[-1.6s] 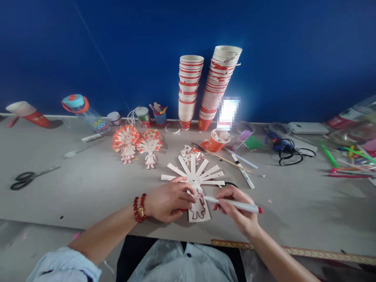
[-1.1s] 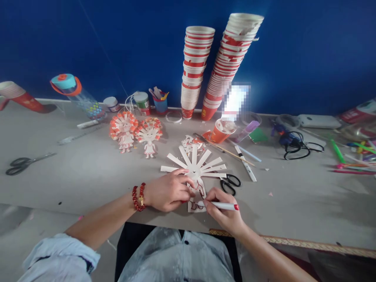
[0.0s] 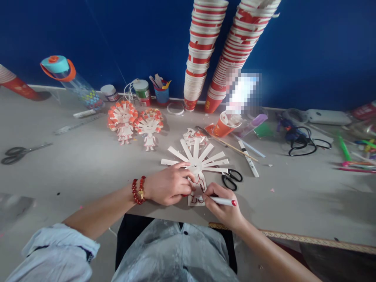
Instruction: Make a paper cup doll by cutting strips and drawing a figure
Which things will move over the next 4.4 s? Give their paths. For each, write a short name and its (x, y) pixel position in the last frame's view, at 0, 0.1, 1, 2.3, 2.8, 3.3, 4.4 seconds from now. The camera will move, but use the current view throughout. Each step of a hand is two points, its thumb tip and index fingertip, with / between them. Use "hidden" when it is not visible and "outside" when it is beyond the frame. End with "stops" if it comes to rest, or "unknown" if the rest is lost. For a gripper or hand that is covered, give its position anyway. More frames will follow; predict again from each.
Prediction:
white marker with red end: (220, 201) (219, 200) (226, 200) (225, 201) (232, 199) (220, 199) (216, 200)
right hand: (206, 195)/(209, 203) (207, 196)/(209, 202) (212, 193)/(217, 202) (214, 194)/(219, 203) (220, 190)/(219, 197) (207, 195)/(209, 200) (205, 195)/(205, 200)

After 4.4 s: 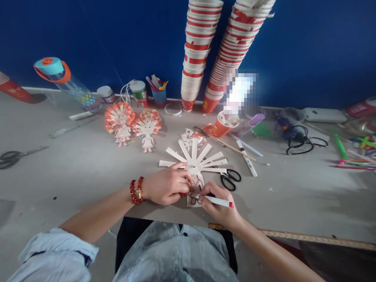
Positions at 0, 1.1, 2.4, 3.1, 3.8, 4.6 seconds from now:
white marker with red end: (215, 201) (219, 202) (225, 201) (226, 201) (228, 200) (241, 191)
red marker cap: (183, 195) (184, 195) (184, 195) (184, 194) (183, 195) (184, 178)
left hand: (181, 194)/(183, 199) (181, 193)/(184, 199) (181, 193)/(184, 199) (181, 193)/(183, 199) (180, 193)/(183, 200) (183, 177)/(192, 178)
right hand: (204, 195)/(204, 201) (208, 197)/(209, 204) (213, 195)/(215, 203) (214, 195)/(218, 204) (216, 194)/(220, 203) (223, 180)/(220, 186)

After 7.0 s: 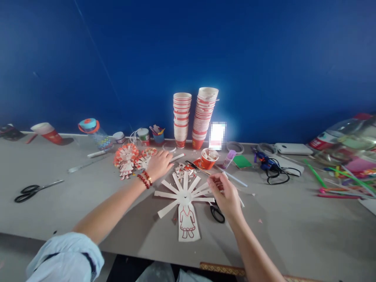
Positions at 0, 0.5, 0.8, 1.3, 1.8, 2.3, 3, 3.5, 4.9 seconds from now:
white paper cup doll cutout with radial strips: (186, 203) (180, 204) (180, 204) (183, 194) (175, 186) (177, 189) (176, 189) (176, 191) (180, 208)
white marker with red end: (176, 158) (171, 152) stops
left hand: (173, 163)/(172, 160) (162, 195)/(162, 192) (162, 195)/(163, 190) (163, 197)/(167, 187) (175, 185)/(182, 187) (177, 187)/(185, 189) (174, 186)/(182, 188) (176, 191)/(180, 192) (175, 235)/(182, 223)
right hand: (210, 180)/(210, 180) (201, 188)/(203, 176) (197, 189)/(195, 178) (209, 182)/(211, 173) (208, 181)/(207, 175) (208, 180)/(206, 184) (191, 193)/(192, 193) (191, 193)/(193, 196) (185, 209)/(181, 206)

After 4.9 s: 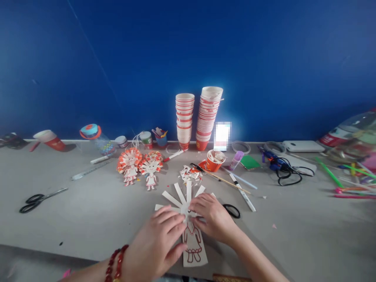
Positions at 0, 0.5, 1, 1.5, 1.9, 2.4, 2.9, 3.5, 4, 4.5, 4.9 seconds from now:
black pen with clear barrel: (200, 170) (200, 170) (200, 170) (200, 170) (200, 170) (200, 170) (203, 171) (201, 189) (212, 204) (235, 194) (206, 206)
left hand: (186, 248)/(192, 233) (186, 247)/(190, 215) (181, 254)/(190, 216) (198, 232)/(208, 203) (198, 243)/(207, 206) (196, 243)/(206, 206) (185, 197)/(192, 188) (184, 195)/(186, 179) (193, 212)/(184, 208) (174, 217)/(170, 218) (179, 233)/(183, 226)
right hand: (193, 217)/(190, 213) (193, 215)/(191, 212) (194, 214)/(192, 212) (209, 197)/(205, 192) (206, 194)/(203, 190) (214, 186)/(211, 183) (214, 179)/(211, 176) (209, 194)/(206, 194) (190, 195)/(198, 206) (220, 184)/(223, 193) (192, 203)/(193, 203)

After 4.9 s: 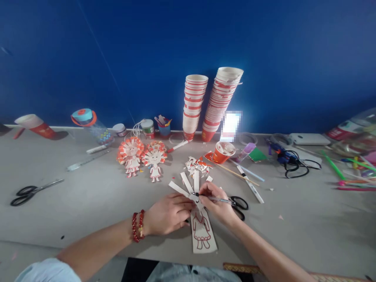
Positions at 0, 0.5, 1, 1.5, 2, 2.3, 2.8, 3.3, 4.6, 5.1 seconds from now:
right hand: (202, 196)/(202, 196) (203, 198)/(202, 199) (202, 198)/(203, 201) stops

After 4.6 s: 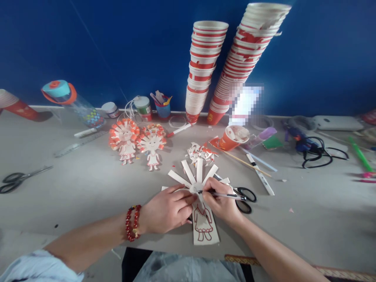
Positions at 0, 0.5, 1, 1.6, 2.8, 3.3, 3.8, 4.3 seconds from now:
black pen with clear barrel: (222, 195) (221, 194) (221, 194) (229, 193) (231, 197) stops

